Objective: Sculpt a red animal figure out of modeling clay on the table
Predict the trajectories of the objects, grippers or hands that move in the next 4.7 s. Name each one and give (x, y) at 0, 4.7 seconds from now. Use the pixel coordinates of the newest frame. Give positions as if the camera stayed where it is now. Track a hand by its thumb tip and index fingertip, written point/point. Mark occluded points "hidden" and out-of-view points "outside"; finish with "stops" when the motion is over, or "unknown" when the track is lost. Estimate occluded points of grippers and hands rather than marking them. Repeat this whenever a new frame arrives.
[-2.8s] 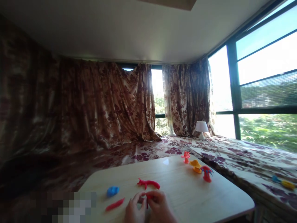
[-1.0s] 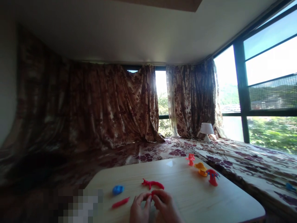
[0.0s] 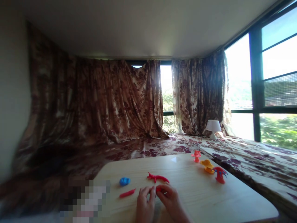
right hand: (155, 190)/(154, 192) (174, 219)/(172, 200)

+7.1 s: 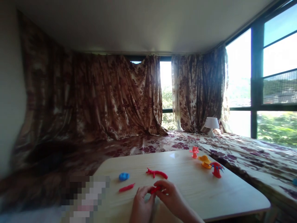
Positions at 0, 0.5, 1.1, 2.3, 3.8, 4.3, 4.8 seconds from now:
red clay animal figure: (157, 173) (156, 174) (156, 169) (153, 179) (154, 180) (153, 181) (155, 178)
small red clay piece: (154, 191) (151, 191) (148, 187) (150, 185) (149, 185) (149, 186) (152, 182)
left hand: (155, 191)/(156, 188) (152, 191)/(154, 189) (150, 187)/(150, 185) (152, 185)/(153, 183) (151, 184)/(151, 185) (151, 184)/(151, 186) (152, 182)/(150, 182)
right hand: (156, 190)/(154, 187) (162, 176)/(159, 175) (160, 171)/(155, 168) (156, 181)/(154, 177) (155, 182)/(152, 179) (154, 183)/(152, 180) (157, 179)/(154, 177)

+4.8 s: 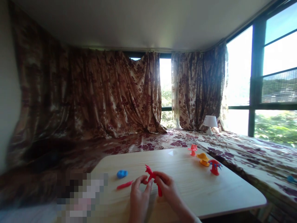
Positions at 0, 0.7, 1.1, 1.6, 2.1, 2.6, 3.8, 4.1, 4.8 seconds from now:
red clay animal figure: (153, 175) (157, 174) (155, 175) (155, 175) (156, 176) (156, 176) (161, 174) stops
left hand: (150, 179)/(147, 179) (150, 180)/(152, 183) (153, 180)/(156, 184) (152, 179)/(155, 185) (154, 181)/(155, 183) (154, 181)/(156, 185) (127, 186)/(128, 185) (121, 182)/(123, 181) (145, 176)/(147, 179)
right hand: (155, 176)/(152, 174) (158, 173)/(156, 172) (157, 175)/(155, 173) (155, 176)/(154, 174) (155, 178)/(154, 172) (153, 179)/(153, 173) (158, 174)/(158, 171) stops

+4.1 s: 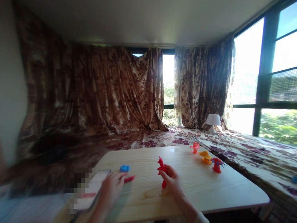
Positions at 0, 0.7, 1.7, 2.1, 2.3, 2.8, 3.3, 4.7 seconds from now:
red clay animal figure: (163, 169) (162, 168) (159, 172) (157, 173) (157, 173) (158, 173) (160, 175) (156, 177)
left hand: (124, 176)/(126, 175) (147, 171)/(149, 174) (156, 173)/(158, 177) (155, 172)/(160, 179) (156, 173)/(160, 175) (153, 173)/(159, 178) (159, 175)/(160, 169) (157, 175)/(157, 170)
right hand: (160, 169)/(160, 166) (160, 170)/(158, 167) (159, 171)/(156, 169) (158, 172)/(154, 170) (158, 172)/(154, 170) (161, 169)/(156, 173) (160, 170)/(158, 169) (158, 173)/(154, 173)

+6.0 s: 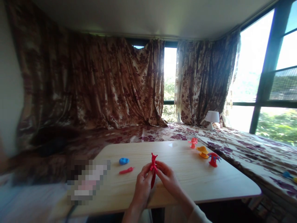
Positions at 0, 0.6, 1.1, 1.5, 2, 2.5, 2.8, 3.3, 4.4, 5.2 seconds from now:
red clay animal figure: (154, 168) (157, 166) (158, 162) (156, 165) (155, 166) (157, 163) stops
left hand: (154, 168)/(155, 162) (151, 166)/(155, 165) (151, 167)/(152, 167) (155, 170)/(154, 169) (153, 169)/(153, 169) (155, 170)/(153, 168) (154, 169)/(154, 168) (154, 169)/(155, 170) (153, 167)/(157, 174) (156, 169)/(157, 173)
right hand: (155, 168)/(153, 162) (158, 165)/(155, 165) (160, 164)/(157, 162) (157, 167)/(155, 164) (157, 168)/(154, 166) (159, 164)/(157, 163) stops

